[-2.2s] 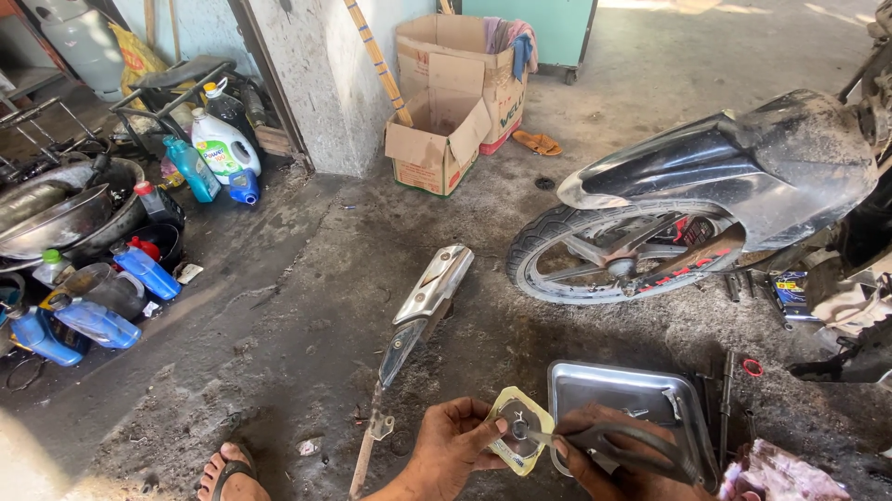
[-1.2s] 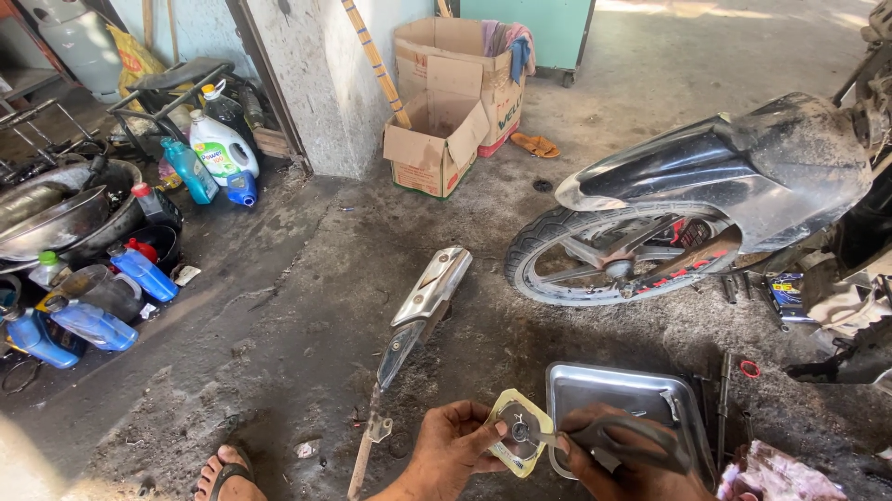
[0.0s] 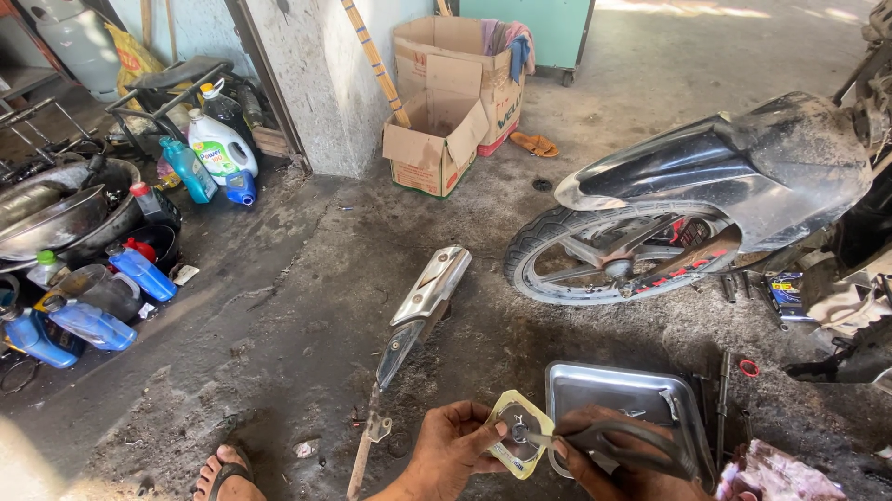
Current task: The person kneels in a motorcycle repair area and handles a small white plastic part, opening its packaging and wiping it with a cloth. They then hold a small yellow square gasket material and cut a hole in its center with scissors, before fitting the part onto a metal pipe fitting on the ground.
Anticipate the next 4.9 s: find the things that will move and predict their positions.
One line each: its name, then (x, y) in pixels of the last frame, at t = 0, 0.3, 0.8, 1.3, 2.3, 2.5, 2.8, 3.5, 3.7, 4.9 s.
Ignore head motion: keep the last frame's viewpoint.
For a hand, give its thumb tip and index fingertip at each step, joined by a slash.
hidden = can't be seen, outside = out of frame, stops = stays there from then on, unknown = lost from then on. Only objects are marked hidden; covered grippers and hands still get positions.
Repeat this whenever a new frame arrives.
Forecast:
right hand: (564, 448)/(566, 430) (561, 449)/(561, 429) (567, 443)/(583, 411) (562, 451)/(560, 429) (563, 449)/(562, 431) (563, 449)/(559, 433) (574, 451)/(572, 430) (563, 450)/(560, 435) stops

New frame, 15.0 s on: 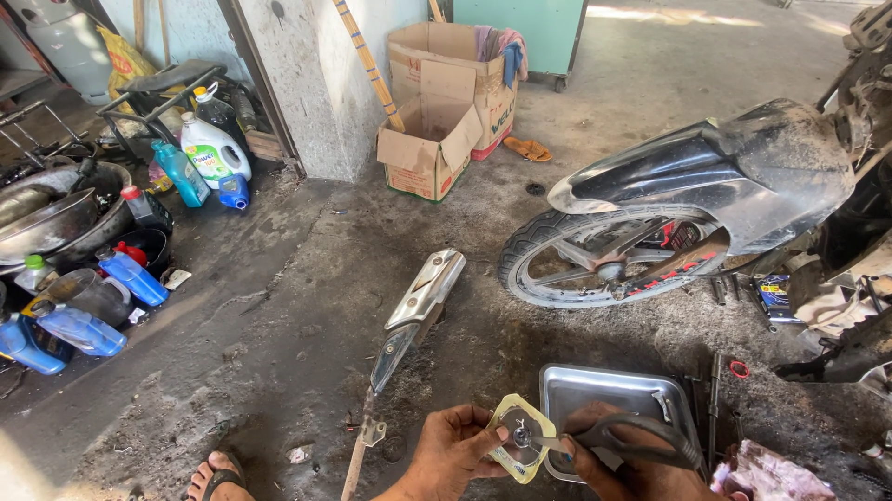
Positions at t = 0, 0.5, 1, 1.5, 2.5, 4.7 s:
small yellow square plastic container: (521, 438) (514, 433) (511, 433) (511, 428) (511, 419) (514, 447)
scissor blade with dark handle: (604, 440) (552, 470) (550, 471) (624, 429) (637, 394) (693, 359)
left hand: (501, 424)/(502, 424) (491, 412)/(495, 419) (487, 411)/(495, 418) (487, 410)/(493, 415) (486, 404)/(493, 407) unknown
right hand: (566, 448)/(568, 438) outside/(566, 481) outside/(565, 483) (599, 437)/(594, 418) (630, 385)/(625, 382) (659, 370)/(654, 360)

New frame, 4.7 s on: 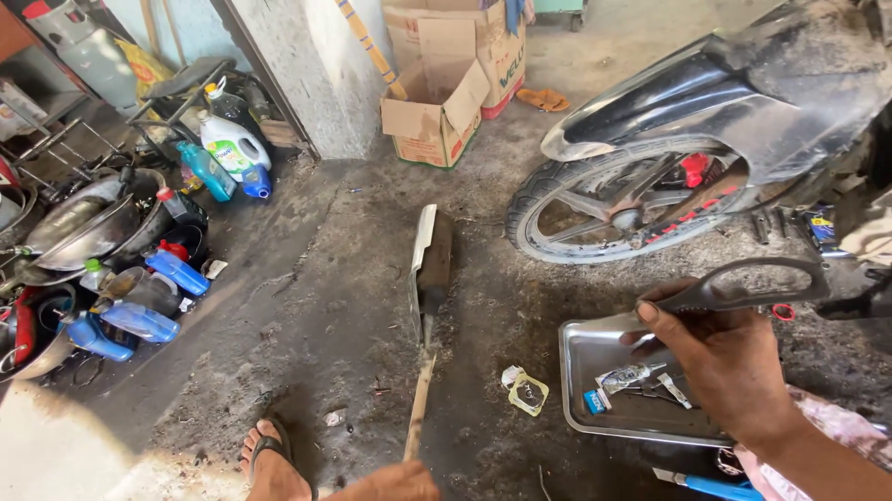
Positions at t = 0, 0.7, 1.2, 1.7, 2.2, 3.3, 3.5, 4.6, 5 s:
scissor blade with dark handle: (683, 302) (701, 309) (530, 188) (455, 321) (572, 287) (586, 392) (581, 389) (585, 402) (586, 400)
motorcycle exhaust pipe with chrome shield: hidden (420, 329) (403, 309) (420, 324) (417, 296) (433, 285) stops
right hand: (646, 315)/(644, 306) (636, 290)/(605, 259) (514, 171)/(460, 201) (473, 279)/(447, 302) (540, 287)/(516, 287) (568, 391)/(569, 389) (561, 391)/(562, 388) (578, 394)/(574, 401) (582, 390)/(580, 395)

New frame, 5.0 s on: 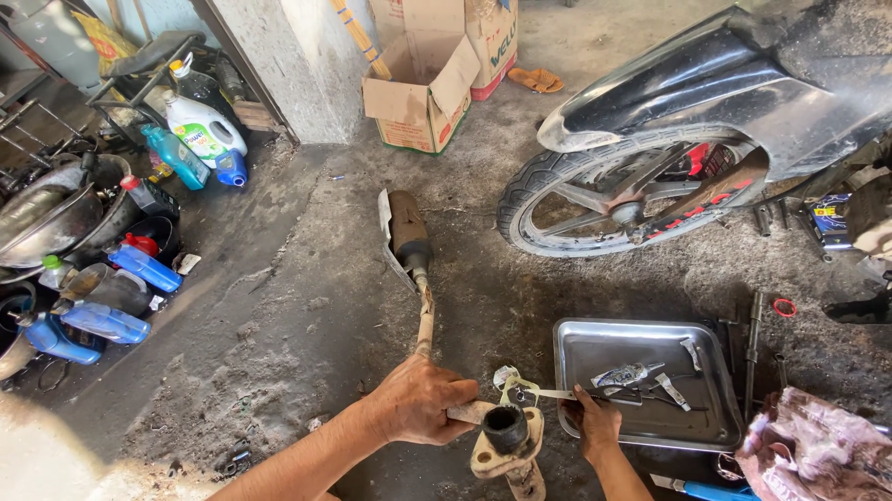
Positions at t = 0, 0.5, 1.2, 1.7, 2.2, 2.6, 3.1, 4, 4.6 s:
scissor blade with dark handle: (581, 398) (628, 336) (678, 365) (662, 369) (658, 373) (650, 369) (643, 364) (624, 372) (645, 359)
motorcycle exhaust pipe with chrome shield: (424, 287) (408, 297) (383, 311) (383, 315) (380, 312) (378, 313) (383, 309) (393, 303) (404, 304)
left hand: (480, 419)/(459, 408) (468, 414)/(454, 401) (458, 416)/(447, 400) (460, 420)/(448, 404) (458, 422)/(440, 407) (457, 423)/(439, 411) (454, 421)/(442, 406) (453, 418)/(464, 398) (450, 420)/(463, 396)
right hand: (577, 388)/(575, 393) (632, 331)/(628, 331) (683, 354)/(666, 338) (666, 352)/(652, 338) (659, 358)/(645, 345) (650, 354)/(640, 341) (652, 351)/(638, 329) (634, 359)/(619, 346) (658, 348)/(641, 344)

